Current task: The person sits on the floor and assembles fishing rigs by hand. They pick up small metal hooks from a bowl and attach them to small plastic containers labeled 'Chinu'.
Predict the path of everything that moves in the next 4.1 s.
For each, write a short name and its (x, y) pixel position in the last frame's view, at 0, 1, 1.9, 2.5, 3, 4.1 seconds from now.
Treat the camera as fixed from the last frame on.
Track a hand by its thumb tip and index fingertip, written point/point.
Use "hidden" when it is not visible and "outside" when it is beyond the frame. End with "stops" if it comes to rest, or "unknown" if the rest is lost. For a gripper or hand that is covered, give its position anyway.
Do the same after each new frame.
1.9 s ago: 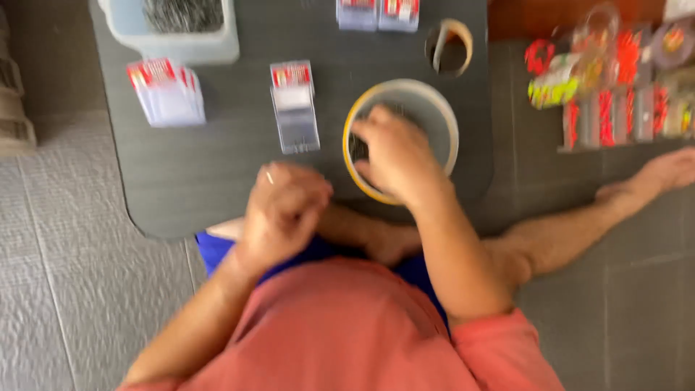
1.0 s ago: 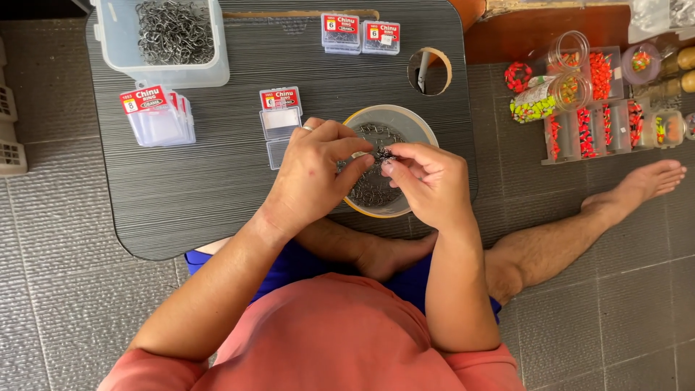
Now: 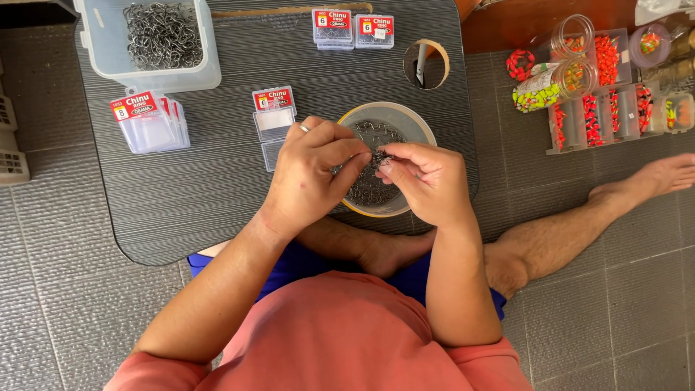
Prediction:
bunch of small metal fishing hooks: (379, 159) (370, 154) (260, 188) (262, 190) hidden hidden
left hand: (368, 153)/(366, 153) (360, 155)/(366, 155) (250, 195)/(255, 197) (260, 190)/(264, 191) (244, 183)/(248, 186) (241, 183)/(238, 183)
right hand: (386, 164)/(385, 152) (377, 158)/(370, 153) (289, 140)/(287, 148) (264, 182)/(262, 187) (293, 153)/(284, 158) (352, 172)/(350, 166)

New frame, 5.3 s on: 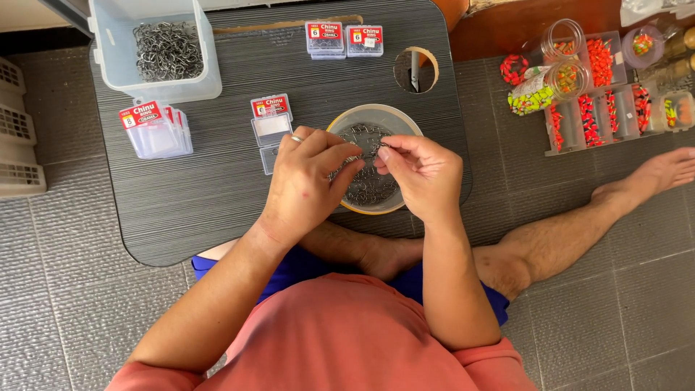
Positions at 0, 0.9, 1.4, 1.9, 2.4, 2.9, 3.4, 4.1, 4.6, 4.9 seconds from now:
left hand: (361, 158)/(358, 155) (370, 164)/(369, 167) (279, 150)/(273, 155) (355, 169)/(350, 164) (371, 166)/(366, 167) (362, 159)/(360, 170) (371, 162)/(370, 166) (277, 149)/(275, 152) (341, 160)/(337, 154) (373, 153)/(373, 153)

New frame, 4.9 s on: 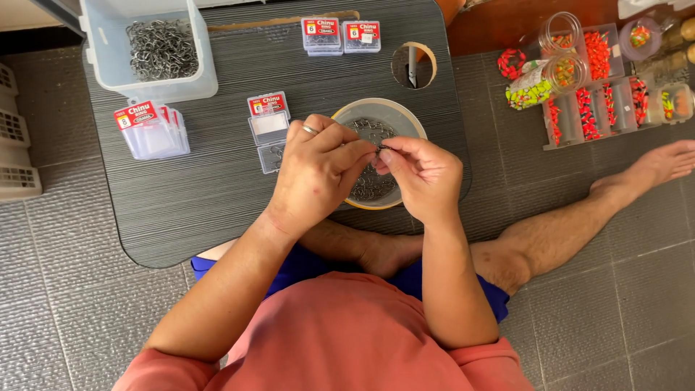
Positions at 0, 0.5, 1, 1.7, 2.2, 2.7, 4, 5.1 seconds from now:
bunch of small metal fishing hooks: (379, 151) (378, 149) (374, 148) (372, 149) (373, 150) (373, 148) (374, 148) (364, 152)
left hand: (372, 150)/(372, 151) (330, 139)/(334, 140) (279, 150)/(281, 151) (364, 152)/(364, 155) (366, 153)/(369, 152) (304, 143)/(307, 143) (349, 140)/(352, 143) (357, 152)/(359, 146)
right hand: (385, 153)/(384, 143) (385, 151)/(385, 140) (381, 150)/(382, 140) (381, 151)/(380, 142) (383, 151)/(379, 143) (381, 149)/(379, 139) (380, 151)/(379, 142) (374, 157)/(371, 147)

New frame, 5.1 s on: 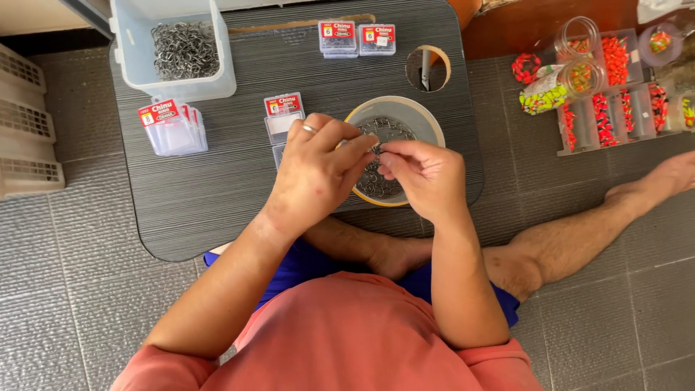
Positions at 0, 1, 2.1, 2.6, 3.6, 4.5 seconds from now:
left hand: (370, 150)/(372, 145) (287, 146)/(287, 148) (355, 135)/(356, 141) (356, 138)/(362, 149) (285, 149)/(280, 152) (292, 166)/(292, 169)
right hand: (386, 157)/(383, 147) (387, 155)/(382, 144) (389, 154)/(386, 144) (376, 154)/(372, 149) (377, 162)/(374, 162) (367, 178)/(360, 164)

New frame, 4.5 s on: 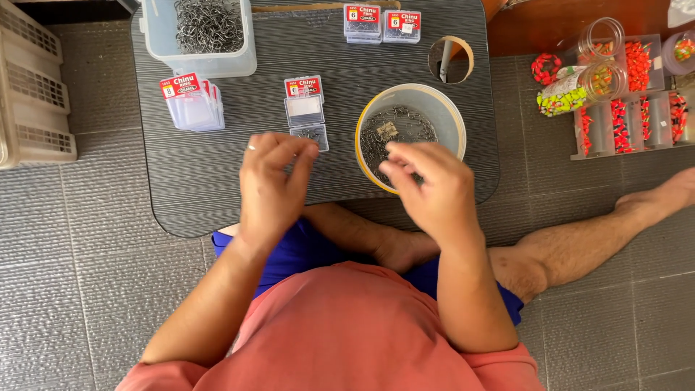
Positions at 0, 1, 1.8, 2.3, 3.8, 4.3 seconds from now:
bunch of small metal fishing hooks: hidden (388, 134) (405, 132) (404, 129) (414, 130) (411, 130)
left hand: (314, 146)/(314, 149) (354, 130)/(353, 130) (404, 132)/(398, 133) (393, 117)/(393, 124) (399, 136)/(398, 138) (308, 131)/(303, 131)
right hand: (389, 162)/(385, 147) (398, 139)/(393, 132) (405, 143)/(406, 136) (412, 134)/(412, 127) (421, 130)/(426, 121) (416, 130)/(421, 121)

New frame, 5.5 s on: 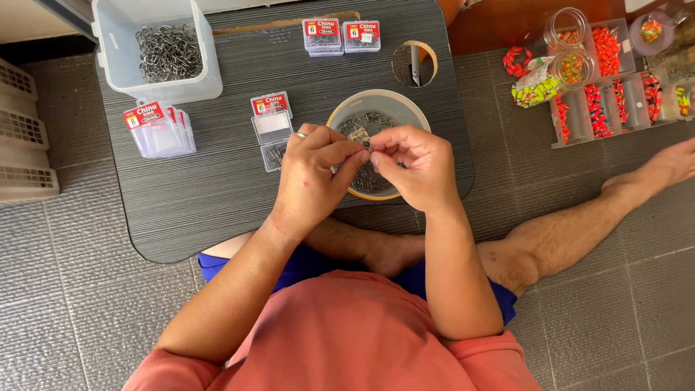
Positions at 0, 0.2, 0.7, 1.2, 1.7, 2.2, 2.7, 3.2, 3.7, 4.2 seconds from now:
bunch of small metal fishing hooks: (369, 149) (369, 144) (369, 142) (342, 162) (265, 152) hidden hidden hidden hidden hidden
left hand: (366, 150)/(362, 152) (358, 147)/(356, 149) (277, 150)/(272, 157) (257, 162)/(254, 163) (242, 172)/(241, 171) (244, 170)/(242, 169) (249, 170)/(248, 169) (352, 187)/(349, 173) (337, 156)/(335, 148) (352, 139)/(353, 142)
right hand: (371, 156)/(373, 140) (373, 153)/(374, 136) (373, 149)/(372, 137) (349, 166)/(348, 155) (281, 151)/(268, 154) (355, 131)/(346, 122) (353, 152)/(348, 152) (370, 142)/(364, 131) (366, 148)/(366, 137) (361, 151)/(364, 131)

